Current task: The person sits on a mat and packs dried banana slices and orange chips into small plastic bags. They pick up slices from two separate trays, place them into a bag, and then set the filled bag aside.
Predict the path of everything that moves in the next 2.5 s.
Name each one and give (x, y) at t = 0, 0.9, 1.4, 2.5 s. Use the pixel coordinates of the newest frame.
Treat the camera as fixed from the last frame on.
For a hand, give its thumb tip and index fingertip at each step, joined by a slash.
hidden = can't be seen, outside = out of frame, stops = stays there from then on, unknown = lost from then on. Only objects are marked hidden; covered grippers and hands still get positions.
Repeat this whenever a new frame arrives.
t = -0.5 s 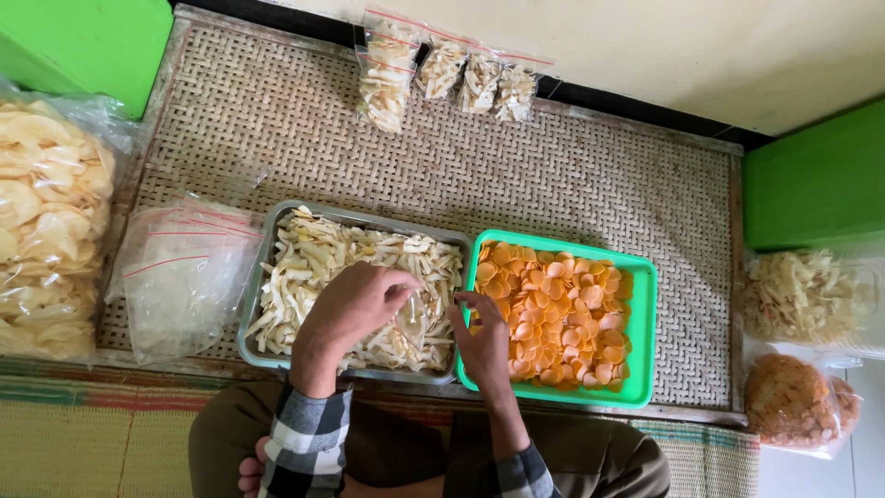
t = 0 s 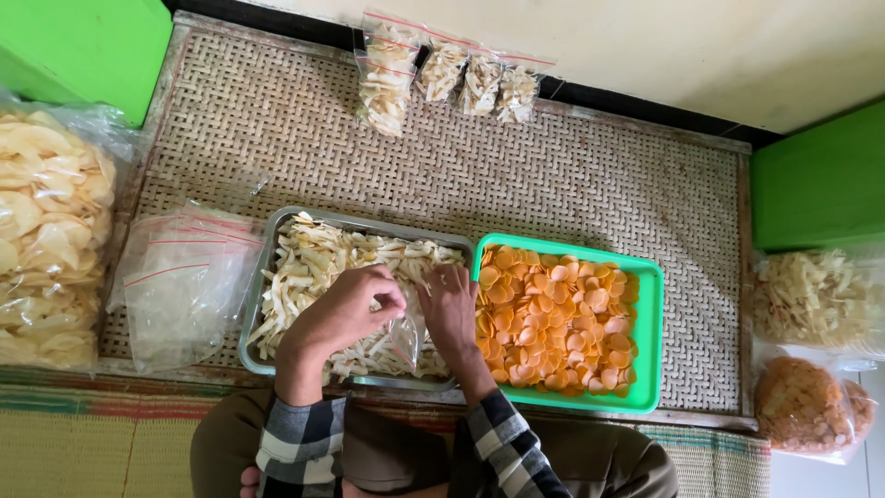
small clear plastic zip bag: (405, 333) (424, 333) (413, 328) (413, 319)
left hand: (404, 313)/(405, 308) (430, 304)/(413, 316) (413, 304)/(415, 311) (409, 298)/(411, 305)
right hand: (421, 285)/(424, 279) (434, 342)/(438, 341) (444, 319)/(454, 309) (440, 288)/(442, 286)

